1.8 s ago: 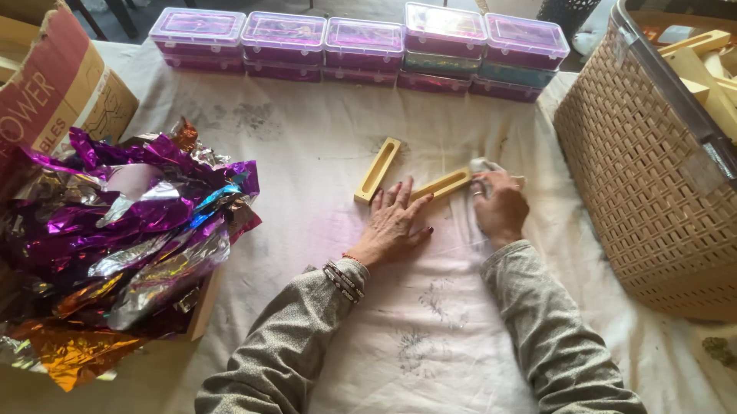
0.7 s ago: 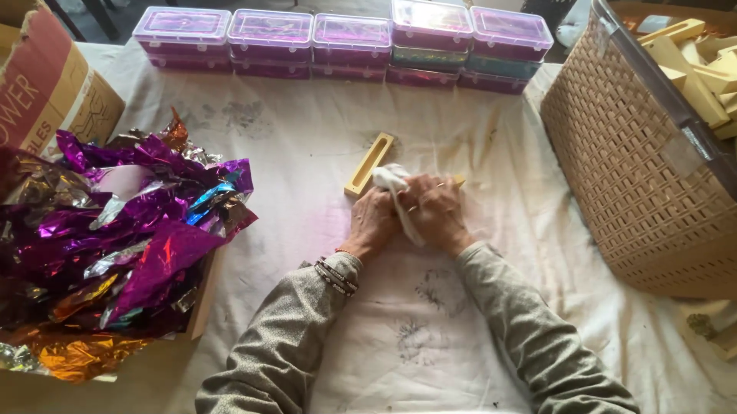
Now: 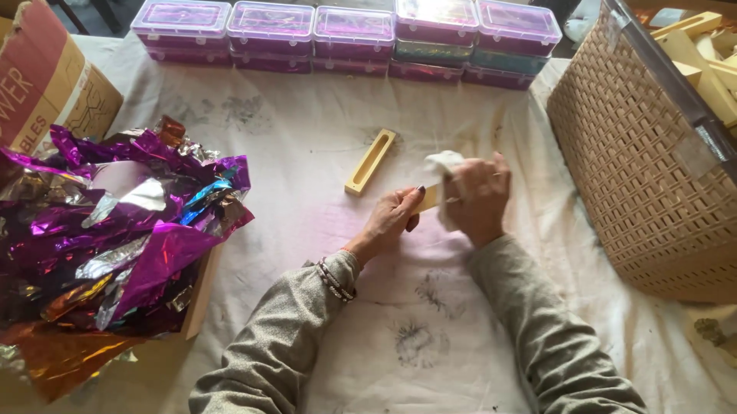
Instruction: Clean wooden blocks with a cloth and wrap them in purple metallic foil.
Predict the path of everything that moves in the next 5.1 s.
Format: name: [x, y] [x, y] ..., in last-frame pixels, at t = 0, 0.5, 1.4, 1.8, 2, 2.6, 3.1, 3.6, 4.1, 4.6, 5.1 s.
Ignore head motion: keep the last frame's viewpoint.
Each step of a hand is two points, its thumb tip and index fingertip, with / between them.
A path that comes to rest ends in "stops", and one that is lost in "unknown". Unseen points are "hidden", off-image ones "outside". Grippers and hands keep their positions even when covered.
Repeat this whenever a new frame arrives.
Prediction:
grooved wooden block: [435, 197] [459, 190] [413, 175] [413, 175] [413, 175] [413, 175] [413, 175] [413, 175] [428, 175] [439, 213] [435, 181]
grooved wooden block: [371, 161] [371, 161] [387, 169] [417, 163] [406, 200] [452, 161] [456, 170] [457, 183] [422, 168] [437, 201] [428, 170]
white cloth: [447, 170] [417, 180] [477, 174] [477, 167] [417, 179] [404, 187] [465, 162] [500, 163] [491, 150] [460, 165] [515, 175]
left hand: [419, 189]/[424, 213] [419, 194]/[428, 202] [366, 176]/[365, 174] [390, 174]/[397, 168] [426, 205]/[420, 191] [409, 191]/[414, 202] [437, 201]/[433, 180] [435, 208]/[430, 185] [411, 194]/[400, 169] [436, 216]/[437, 197] [411, 192]/[413, 173]
right hand: [445, 172]/[456, 170] [421, 193]/[427, 184] [496, 158]/[490, 166] [491, 157]/[489, 166] [428, 179]/[435, 175] [416, 188]/[424, 176] [496, 162]/[481, 154] [506, 156]/[500, 151] [484, 154]/[492, 151] [465, 162]/[468, 172] [463, 174]/[478, 141]

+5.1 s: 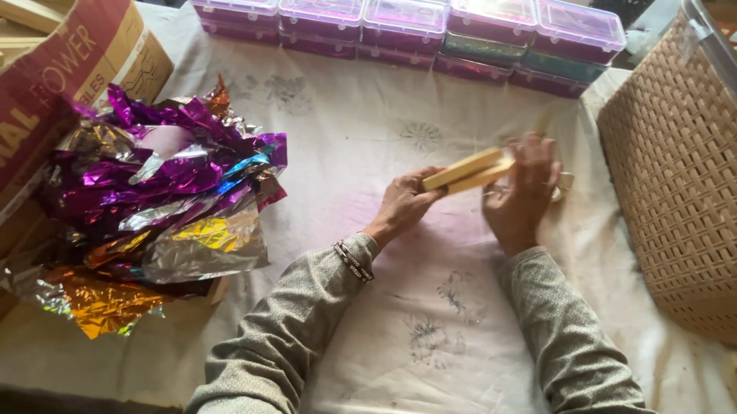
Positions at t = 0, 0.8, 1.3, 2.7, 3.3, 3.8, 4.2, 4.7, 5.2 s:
grooved wooden block: [478, 178] [456, 176] [441, 189] [439, 193] [437, 202] [459, 183] [444, 202] [445, 195] [446, 190]
grooved wooden block: [464, 169] [456, 165] [437, 179] [450, 176] [439, 191] [447, 195] [446, 187] [447, 183] [447, 179]
white cloth: [557, 184] [564, 197] stops
left hand: [443, 189]/[447, 170] [432, 173]/[412, 127] [426, 181]/[419, 162] [429, 197]/[428, 146] [436, 207]/[431, 180] [427, 196]/[431, 177] [435, 204]/[432, 165] [435, 200]/[438, 168] [435, 192]/[441, 164]
right hand: [500, 177]/[521, 145] [449, 186]/[472, 160] [455, 200]/[458, 171] [462, 188]/[470, 173] [456, 190]/[461, 181] [477, 180]/[487, 160] [452, 199]/[460, 173] stops

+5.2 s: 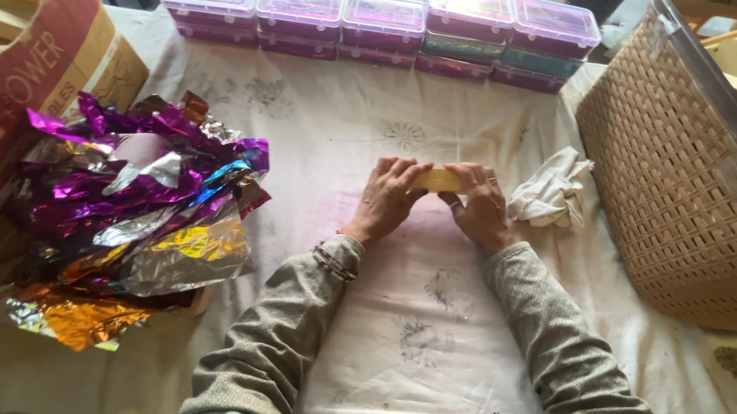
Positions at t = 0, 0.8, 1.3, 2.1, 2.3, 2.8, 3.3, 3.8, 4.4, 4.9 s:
grooved wooden block: [435, 189] [437, 190] [421, 193] [379, 209] stops
grooved wooden block: [435, 178] [436, 182] [421, 183] [378, 198] stops
purple and silver foil sheet: hidden hidden hidden hidden hidden [184, 202] [196, 207] [248, 203] [398, 131] [394, 124]
left hand: [425, 191]/[429, 163] [429, 185]/[431, 160] [183, 117]/[170, 93] [166, 153]/[160, 143] [116, 136]/[154, 141] [165, 167]/[153, 147] [160, 165]/[151, 147] [156, 165]/[151, 149] [147, 163]/[117, 134] [374, 206]/[424, 170]
right hand: [447, 196]/[446, 166] [441, 198]/[448, 167] [439, 193]/[451, 171] [239, 223]/[224, 201] [179, 186]/[150, 149] [211, 210]/[191, 203] [242, 222]/[230, 222] [333, 226]/[324, 230] [423, 196]/[414, 186] [421, 202]/[401, 189]

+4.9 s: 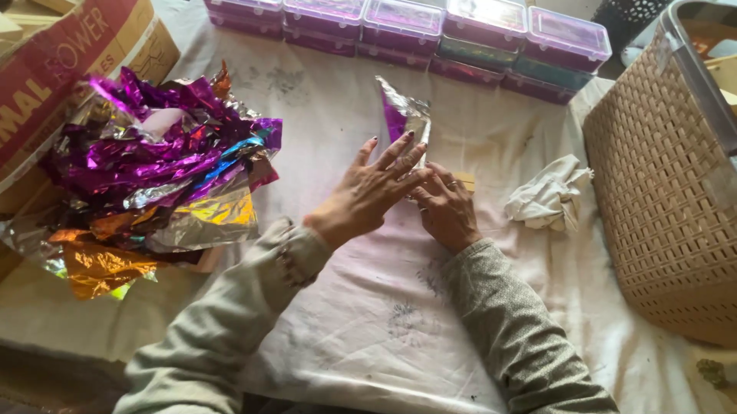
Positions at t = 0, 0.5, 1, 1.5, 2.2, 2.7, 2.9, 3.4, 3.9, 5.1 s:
grooved wooden block: [461, 187] [426, 184] [465, 153] [451, 168] [449, 170] [449, 169] [449, 169] [433, 177] [455, 150] [401, 197]
grooved wooden block: [462, 178] [429, 174] [470, 144] [457, 160] [455, 162] [455, 160] [455, 160] [438, 168] [462, 143] [402, 185]
purple and silver foil sheet: [405, 121] [352, 144] [400, 142] [425, 174] [422, 166] [412, 178] [408, 183] [411, 167] [412, 170] [400, 147]
left hand: [380, 196]/[430, 165] [394, 176]/[393, 162] [391, 184]/[397, 169] [401, 216]/[392, 210] [422, 243]/[395, 222] [408, 223]/[405, 213] [404, 248]/[414, 219] [435, 239]/[418, 191] [431, 237]/[422, 178] [405, 216]/[406, 182]
right hand: [425, 197]/[407, 183] [422, 192]/[426, 158] [463, 171]/[485, 163] [451, 182]/[477, 170] [452, 183]/[477, 167] [455, 182]/[477, 165] [455, 182]/[477, 167] [442, 187]/[458, 165] [462, 163]/[489, 150] [411, 201]/[413, 170]

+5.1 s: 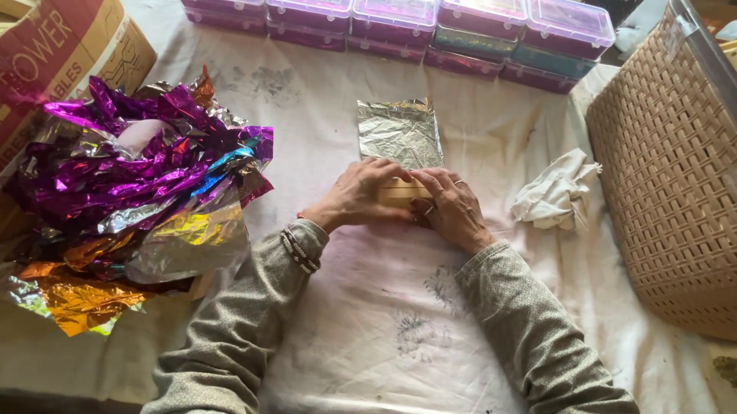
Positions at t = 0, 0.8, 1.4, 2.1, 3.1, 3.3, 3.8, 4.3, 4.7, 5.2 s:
purple and silver foil sheet: [400, 147] [402, 155] [405, 156] [403, 157] [402, 168] [406, 169] [403, 173] [405, 179] stops
left hand: [408, 220]/[407, 183] [380, 174]/[390, 170] [385, 188]/[386, 186] [382, 204]/[394, 174] [378, 192]/[381, 171] [379, 186]/[380, 173] [384, 188]/[389, 177] [382, 182]/[383, 174] [386, 180]/[386, 172] [378, 187]/[383, 172]
right hand: [413, 203]/[414, 171] [425, 189]/[423, 173] [447, 175]/[444, 173] [427, 192]/[430, 172] [432, 188]/[431, 177] [437, 181]/[437, 183] [439, 183]/[440, 170] [438, 186]/[435, 178] [446, 178]/[448, 179] [430, 196]/[430, 181]

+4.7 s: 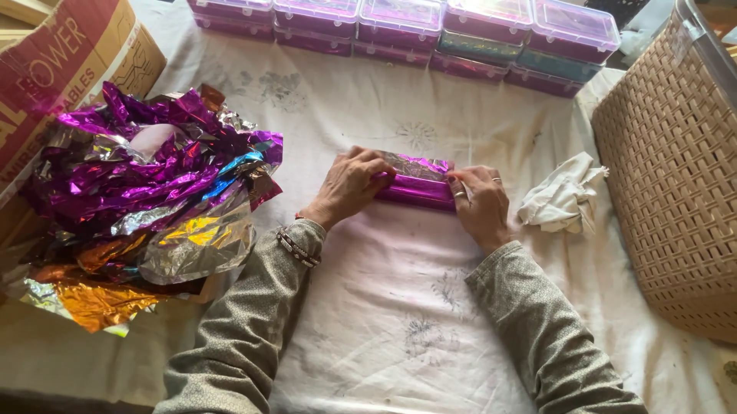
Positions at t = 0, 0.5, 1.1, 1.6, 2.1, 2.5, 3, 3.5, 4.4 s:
left hand: [392, 181]/[392, 172] [384, 188]/[389, 173] [389, 183]/[393, 171] [387, 180]/[388, 176] [388, 202]/[391, 176] [384, 184]/[386, 176] [389, 185]/[392, 174] [381, 181]/[386, 170] [382, 189]/[388, 153]
right hand: [452, 179]/[454, 180] [436, 197]/[436, 182] [446, 182]/[443, 174] [442, 190]/[440, 185] [444, 191]/[445, 178] [444, 191]/[441, 184] [449, 188]/[441, 181] [441, 202]/[437, 179] [443, 197]/[439, 176]

